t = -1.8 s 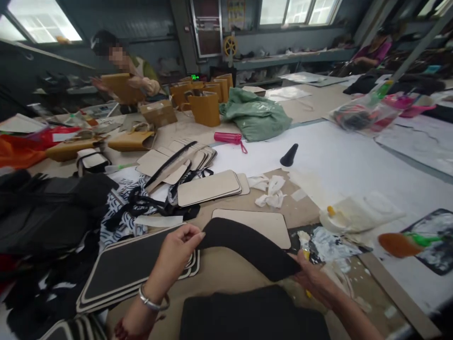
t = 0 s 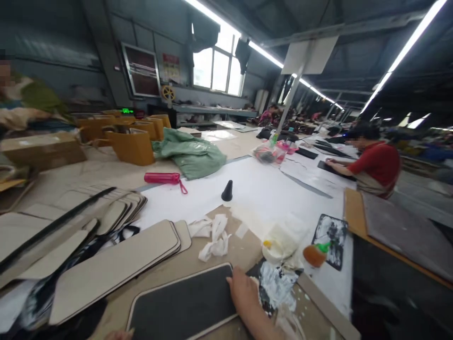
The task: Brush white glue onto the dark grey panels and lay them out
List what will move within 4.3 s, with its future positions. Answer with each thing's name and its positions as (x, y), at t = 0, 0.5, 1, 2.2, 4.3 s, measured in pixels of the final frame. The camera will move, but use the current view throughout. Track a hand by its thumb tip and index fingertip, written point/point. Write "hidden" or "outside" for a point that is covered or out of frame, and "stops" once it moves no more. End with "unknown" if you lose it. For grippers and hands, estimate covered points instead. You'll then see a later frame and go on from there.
dark grey panel: (184, 304) (188, 305) (192, 305) (193, 302) hidden
left hand: (128, 330)/outside (131, 329)/outside (133, 329)/(132, 336) (180, 316)/(168, 291) unknown
right hand: (234, 278)/(234, 277) (232, 278)/(236, 279) (230, 276)/(236, 280) (228, 274)/(233, 270) outside

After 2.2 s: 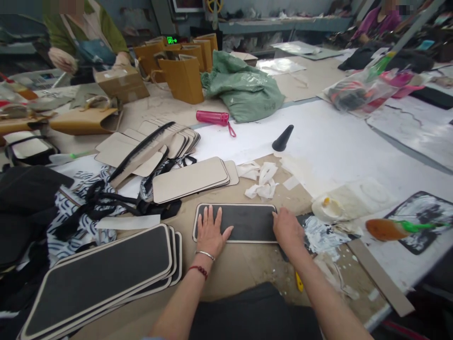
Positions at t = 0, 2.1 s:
dark grey panel: (239, 223) (41, 337)
beige panel: (239, 223) (46, 337)
left hand: (228, 227)/(219, 210) outside
right hand: (271, 214)/(276, 213) (165, 239)/(170, 238)

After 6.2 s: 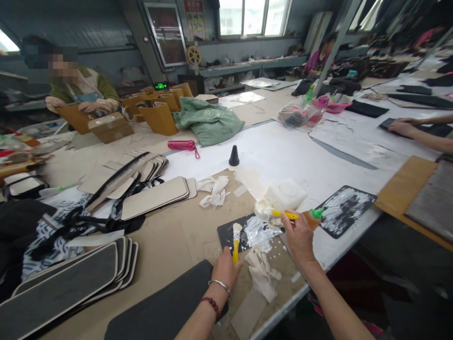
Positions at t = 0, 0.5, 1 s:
yellow-handled glue brush: (236, 245) (237, 237) (252, 213)
yellow-handled glue brush: (282, 214) (283, 214) (294, 220)
left hand: (238, 263)/(233, 255) (232, 254)/(232, 258) (245, 224)/(239, 230)
right hand: (284, 215)/(284, 212) (289, 216)/(289, 214) (299, 224)/(299, 221)

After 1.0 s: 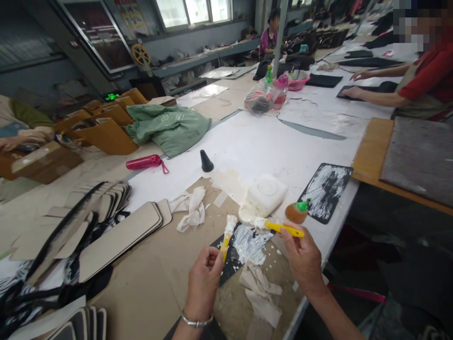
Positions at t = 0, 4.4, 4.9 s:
left hand: (224, 251)/(221, 259) (99, 290)/(107, 291) (58, 304)/(59, 313)

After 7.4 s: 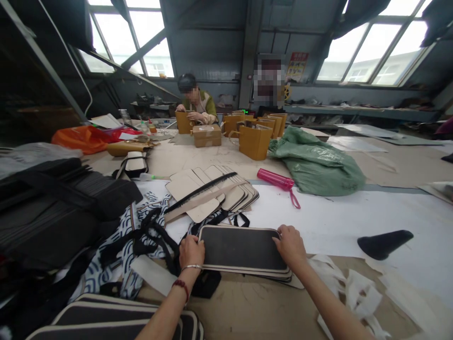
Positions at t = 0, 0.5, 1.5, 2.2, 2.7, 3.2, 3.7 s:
dark grey panel: (243, 247) (245, 248) outside outside outside outside outside
beige panel: (243, 249) (244, 251) outside outside outside outside hidden
left hand: (201, 240)/(199, 240) (202, 240)/(200, 240) outside outside outside outside outside
right hand: (277, 237)/(279, 234) (280, 233)/(280, 232) outside outside outside outside outside

